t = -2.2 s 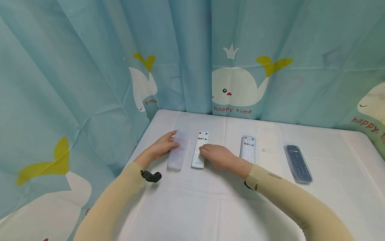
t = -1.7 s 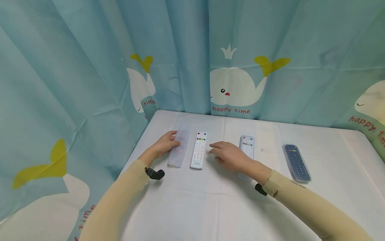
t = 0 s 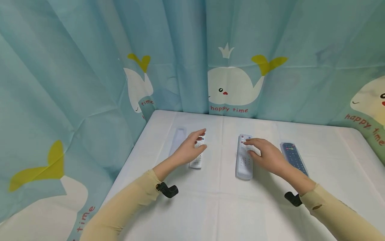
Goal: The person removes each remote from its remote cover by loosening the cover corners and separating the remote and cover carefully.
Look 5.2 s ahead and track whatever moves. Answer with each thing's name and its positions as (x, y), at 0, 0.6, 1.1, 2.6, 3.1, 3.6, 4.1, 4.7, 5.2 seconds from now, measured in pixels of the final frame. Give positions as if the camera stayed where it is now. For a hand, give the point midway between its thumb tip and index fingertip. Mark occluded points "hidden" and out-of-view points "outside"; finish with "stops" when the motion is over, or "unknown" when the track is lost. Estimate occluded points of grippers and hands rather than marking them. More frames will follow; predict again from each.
white remote control: (244, 157) (244, 157) (244, 157) (248, 155) (248, 152) (247, 146) (249, 141) stops
translucent silicone remote cover: (244, 159) (244, 159) (244, 159) (248, 157) (248, 154) (247, 148) (250, 143) stops
left hand: (206, 137) (231, 147) (236, 150) (241, 156) (241, 150) (240, 144) (242, 139) (242, 140) (242, 143)
right hand: (247, 148) (252, 147) (255, 150) (251, 155) (251, 150) (250, 144) (253, 140) (252, 140) (251, 143)

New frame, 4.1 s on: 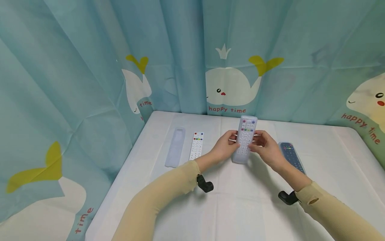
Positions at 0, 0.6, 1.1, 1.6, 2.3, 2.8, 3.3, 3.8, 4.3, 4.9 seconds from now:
white remote control: (244, 140) (245, 141) (245, 142) (244, 145) (245, 152) (246, 164) (244, 175) (243, 174) (241, 160) (243, 145)
translucent silicone remote cover: (244, 142) (244, 143) (244, 144) (244, 147) (245, 153) (246, 164) (244, 175) (243, 175) (241, 162) (242, 147)
left hand: (240, 139) (240, 140) (240, 143) (238, 144) (238, 158) (241, 165) (241, 174) (239, 175) (237, 161) (238, 148)
right hand: (251, 140) (250, 140) (248, 143) (248, 147) (248, 155) (248, 164) (250, 166) (247, 167) (245, 156) (248, 144)

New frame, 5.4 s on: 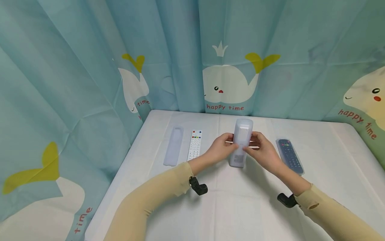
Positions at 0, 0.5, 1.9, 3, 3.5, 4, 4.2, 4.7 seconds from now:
left hand: (238, 141) (240, 134) (240, 135) (240, 136) (240, 135) (237, 124) stops
right hand: (246, 140) (251, 125) (249, 128) (247, 129) stops

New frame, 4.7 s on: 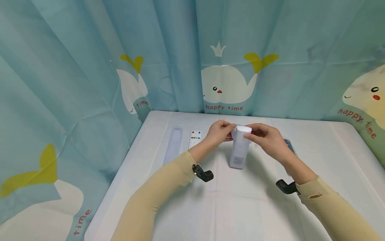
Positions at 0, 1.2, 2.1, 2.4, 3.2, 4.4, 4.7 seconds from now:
translucent silicone remote cover: (239, 149) (239, 153) stops
left hand: (235, 125) (232, 144) (243, 139) (247, 139) (247, 150) (233, 139) (231, 142)

